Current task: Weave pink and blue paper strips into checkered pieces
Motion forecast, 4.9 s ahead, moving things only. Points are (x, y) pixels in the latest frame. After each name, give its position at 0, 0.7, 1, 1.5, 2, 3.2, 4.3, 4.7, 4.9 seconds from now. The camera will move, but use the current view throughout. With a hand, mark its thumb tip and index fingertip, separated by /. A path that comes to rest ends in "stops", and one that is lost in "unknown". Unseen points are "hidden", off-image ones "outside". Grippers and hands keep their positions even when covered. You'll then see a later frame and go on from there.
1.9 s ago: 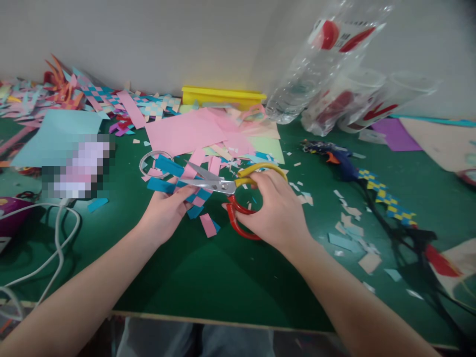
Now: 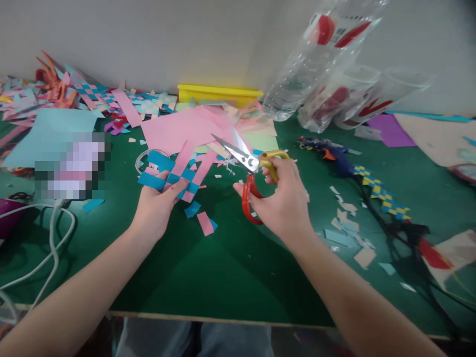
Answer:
scissors with red and yellow handles: (254, 166) (287, 159) (278, 157) (245, 162) stops
pink and blue woven paper piece: (177, 176) (194, 185) (197, 194) (207, 195) (211, 196) (210, 196) (203, 195) stops
left hand: (189, 179)/(183, 175) (194, 188)/(196, 184) (196, 191)/(203, 193) (199, 195)/(210, 192) (203, 198)/(216, 193) (210, 202)/(209, 200) (213, 208)/(207, 203) stops
right hand: (236, 184)/(257, 163) (262, 170)/(273, 154) (259, 172)/(271, 156) (250, 179)/(263, 159) (226, 208)/(220, 187) (232, 209)/(224, 213) (217, 207)/(219, 208) (218, 203)/(219, 209) (219, 203)/(217, 207)

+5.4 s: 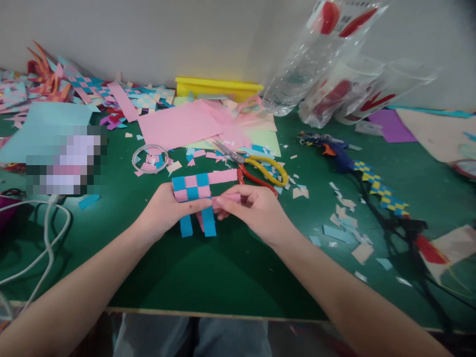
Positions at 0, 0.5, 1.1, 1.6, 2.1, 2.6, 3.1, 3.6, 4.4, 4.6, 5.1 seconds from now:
pink and blue woven paper piece: (197, 192) (197, 193) (207, 187) (215, 185) (209, 197) (194, 188) (198, 202) (199, 205) (203, 198) (204, 198) (206, 202)
left hand: (212, 203)/(207, 197) (211, 202)/(205, 199) (197, 180)/(200, 184) (191, 188)/(196, 169) (207, 203)/(214, 196) (204, 190)/(199, 194) (209, 196)/(204, 196) (206, 193)/(202, 198) (209, 198)/(205, 190) (206, 195)/(203, 188) (210, 200)/(207, 186)
right hand: (215, 202)/(216, 205) (214, 201)/(215, 205) (223, 190)/(222, 195) (232, 180)/(229, 187) (223, 194)/(227, 207) (247, 184)/(246, 190) (221, 197)/(215, 198) (219, 199)/(215, 196) (226, 194)/(222, 193) (224, 194)/(220, 194) (217, 202)/(218, 196)

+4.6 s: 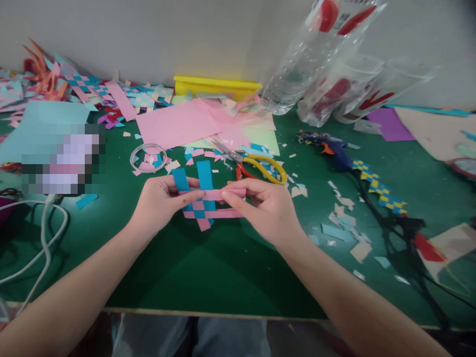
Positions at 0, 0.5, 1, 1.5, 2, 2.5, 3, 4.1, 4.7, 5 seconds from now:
pink and blue woven paper piece: (202, 197) (204, 202) (217, 187) (233, 169) (197, 203) (187, 206) (192, 208) (187, 208) stops
small pink and blue paper offcuts: (204, 224) (204, 224) (204, 224) (200, 213) (182, 203) (163, 192) (141, 179) stops
left hand: (204, 194)/(201, 188) (208, 199)/(206, 185) (201, 189)/(199, 168) (211, 219)/(210, 203) (151, 169)/(167, 158) (154, 164)/(163, 155) (186, 199)/(183, 194) (182, 199)/(181, 196) (181, 196)/(180, 198) (183, 199)/(177, 203)
right hand: (222, 193)/(219, 193) (215, 202)/(216, 195) (228, 191)/(229, 193) (244, 174)/(248, 178) (209, 211)/(207, 216) (197, 245)/(194, 221) (194, 223)/(190, 195) (193, 223)/(189, 198) (190, 225)/(187, 200) (187, 208)/(190, 201)

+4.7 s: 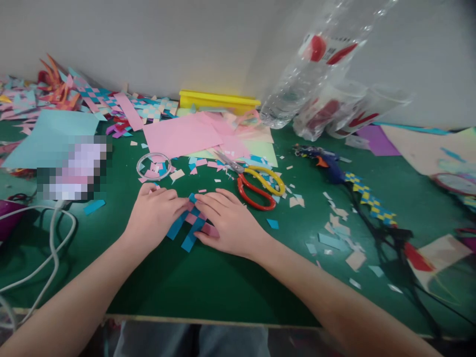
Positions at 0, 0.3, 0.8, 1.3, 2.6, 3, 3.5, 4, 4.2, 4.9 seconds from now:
thin roll of tape: (154, 167) (154, 167) (154, 167) (154, 167) (154, 167) (154, 167) (154, 167) (156, 167) (154, 166) (182, 168)
left hand: (188, 204)/(186, 205) (189, 206)/(182, 210) (185, 210)/(179, 216) (182, 207)/(180, 212) (183, 207)/(173, 220) (183, 206)/(173, 219) (182, 199)/(180, 206) (163, 177)/(162, 170) (159, 178)/(156, 179) (181, 185)/(191, 177)
right hand: (196, 232)/(192, 207) (193, 216)/(195, 209) (198, 208)/(194, 206) (191, 214)/(186, 207) (195, 212)/(187, 206) (194, 213)/(187, 206) (191, 216)/(189, 208) (194, 214)/(189, 205) (196, 210)/(189, 202) (195, 211)/(189, 198)

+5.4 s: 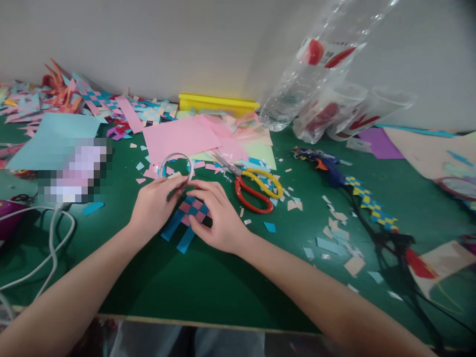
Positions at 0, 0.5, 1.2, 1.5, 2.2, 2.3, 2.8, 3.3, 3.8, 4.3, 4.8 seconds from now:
thin roll of tape: (176, 170) (172, 171) (174, 174) (171, 175) (186, 178) (187, 178) (185, 186) (157, 161) (152, 175) stops
left hand: (180, 188)/(188, 178) (181, 187)/(187, 178) (183, 189)/(190, 182) (181, 190)/(187, 182) (191, 196)/(194, 197) (191, 196)/(194, 198) (191, 200)/(191, 205) (164, 176)/(166, 175) (179, 193)/(187, 188) (186, 205)/(193, 198) (183, 203)/(180, 200)
right hand: (192, 216)/(185, 199) (190, 218)/(183, 200) (197, 210)/(194, 197) (193, 213)/(188, 200) (197, 199)/(197, 202) (197, 199)/(196, 202) (198, 198)/(198, 204) (210, 192)/(210, 197) (198, 210)/(193, 183) (197, 229)/(185, 220) (198, 220)/(191, 209)

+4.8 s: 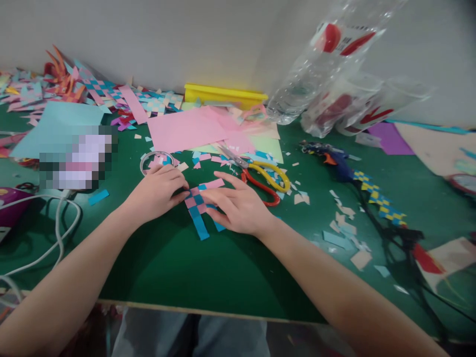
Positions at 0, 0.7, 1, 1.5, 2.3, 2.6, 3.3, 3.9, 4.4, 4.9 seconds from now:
left hand: (189, 194)/(186, 191) (190, 207)/(188, 191) (190, 208)/(188, 191) (194, 206)/(198, 209) (193, 212)/(197, 211) (200, 211)/(197, 211) (197, 204)/(192, 207) (197, 205)/(191, 209) (196, 203)/(191, 206) (195, 199)/(186, 204)
right hand: (205, 209)/(198, 198) (202, 216)/(198, 201) (203, 214)/(196, 199) (202, 249)/(190, 203) (205, 208)/(197, 204) (206, 203)/(200, 198) (212, 189)/(214, 187) (219, 187)/(219, 187) (214, 193)/(214, 196) (197, 211)/(198, 215)

